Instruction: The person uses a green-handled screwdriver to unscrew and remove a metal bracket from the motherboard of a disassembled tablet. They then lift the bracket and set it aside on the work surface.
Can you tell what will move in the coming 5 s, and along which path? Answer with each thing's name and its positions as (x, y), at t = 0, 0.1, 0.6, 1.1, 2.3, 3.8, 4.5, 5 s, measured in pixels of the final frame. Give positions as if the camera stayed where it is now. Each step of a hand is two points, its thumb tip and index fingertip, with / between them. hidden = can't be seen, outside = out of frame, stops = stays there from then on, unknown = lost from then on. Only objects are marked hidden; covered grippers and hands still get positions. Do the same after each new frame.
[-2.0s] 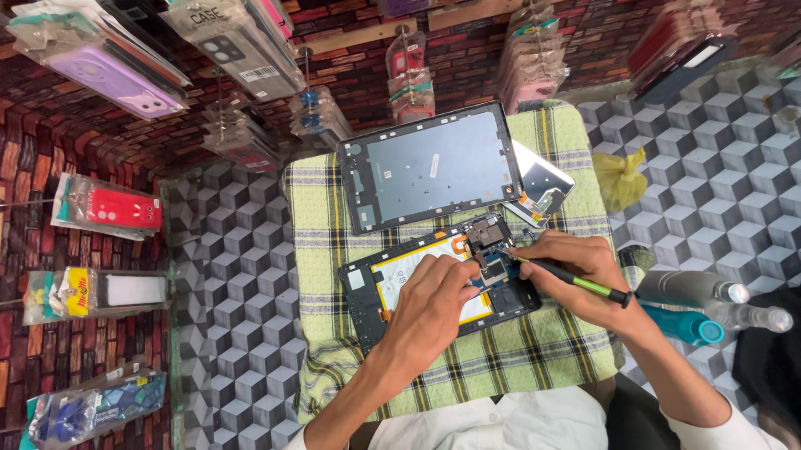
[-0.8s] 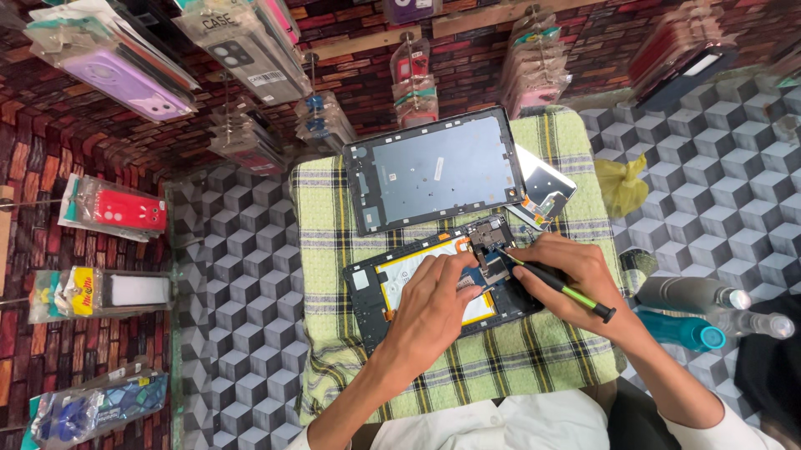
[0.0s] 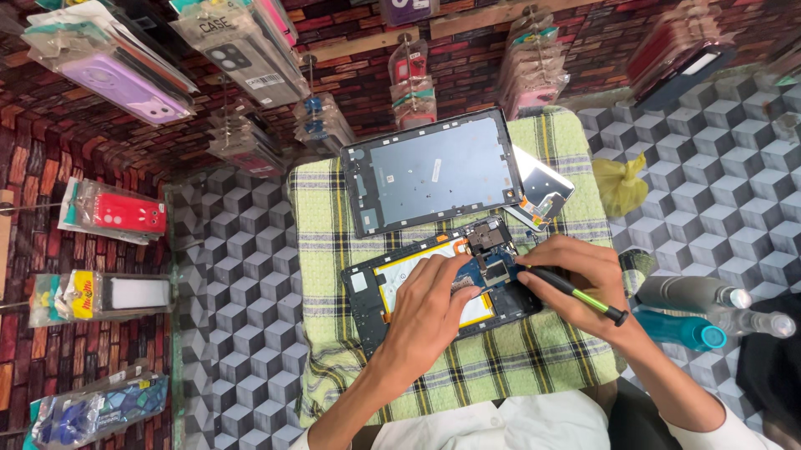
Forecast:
green and black screwdriver: (567, 288) (570, 289) (570, 284) (571, 284) (575, 278) (569, 260) (552, 287) (591, 274)
right hand: (524, 276)/(522, 260) (526, 278)/(523, 261) (528, 268)/(526, 257) (528, 266)/(524, 256) (535, 258)/(522, 258) (528, 253)/(519, 253) (513, 272)/(505, 251) (528, 261)/(535, 253)

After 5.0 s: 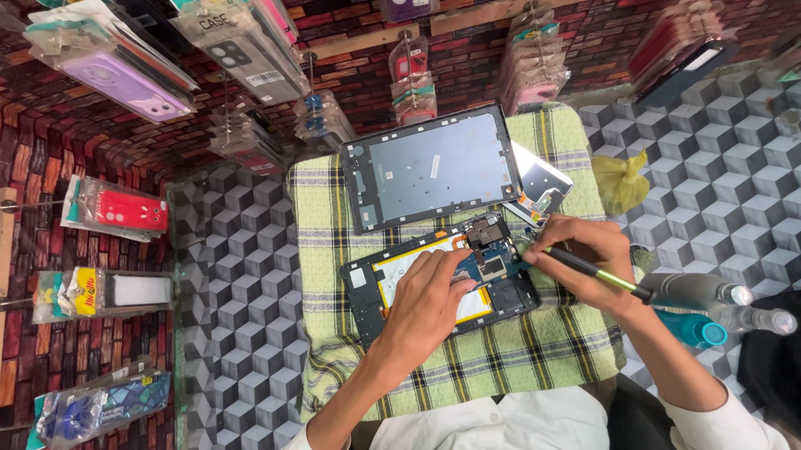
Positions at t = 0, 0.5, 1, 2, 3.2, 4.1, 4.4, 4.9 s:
green and black screwdriver: (589, 269) (571, 274) (574, 275) (572, 278) (543, 297) (558, 299) (556, 306) (544, 308)
right hand: (527, 256)/(534, 248) (543, 264)/(534, 246) (545, 258)/(540, 250) (542, 264)/(545, 266) (517, 272)/(519, 267) (535, 265)/(542, 270) (532, 277)/(539, 280) (523, 280)/(527, 281)

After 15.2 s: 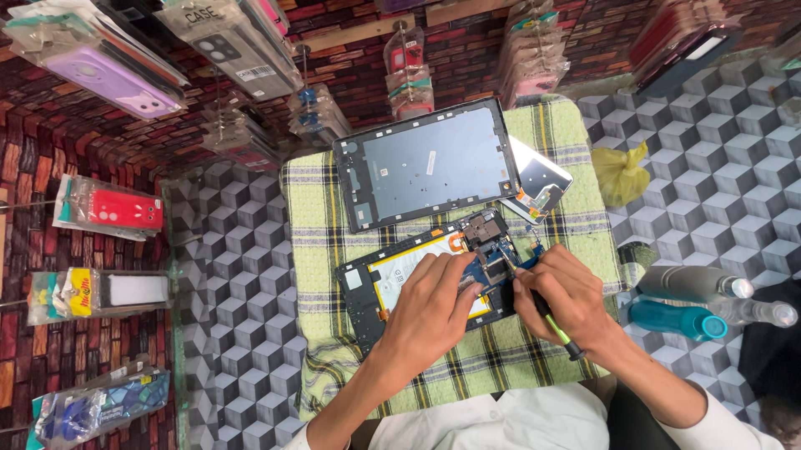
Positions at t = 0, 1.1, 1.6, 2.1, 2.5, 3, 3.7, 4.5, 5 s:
green and black screwdriver: (542, 309) (546, 310) (576, 278) (566, 271) (569, 271) (558, 269) (556, 271) (554, 269) (549, 266)
blue tablet motherboard: (494, 269) (495, 269) (494, 280) (493, 288) stops
right hand: (520, 274)/(530, 283) (523, 276)/(532, 283) (545, 259)/(548, 255) (538, 257)/(538, 250) (540, 250)/(543, 249) (531, 253)/(532, 248) (529, 255)/(531, 249) (528, 249)/(531, 240) (524, 250)/(525, 242)

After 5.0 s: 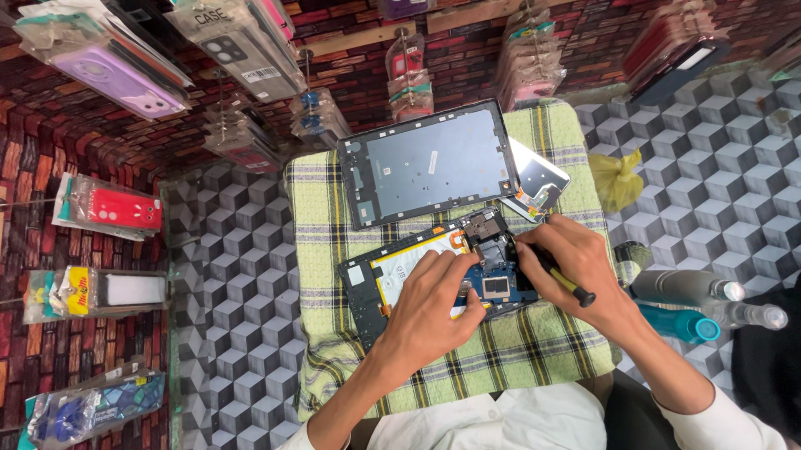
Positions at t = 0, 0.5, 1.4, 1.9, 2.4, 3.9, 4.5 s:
green and black screwdriver: (549, 266) (544, 267) (530, 277) (538, 274) (534, 270) (588, 245) (568, 271)
right hand: (525, 250)/(525, 243) (524, 244)/(525, 236) (510, 256)/(514, 249) (523, 247)/(520, 240) (517, 251)/(516, 238) (560, 231)/(557, 223) (533, 285)/(525, 238)

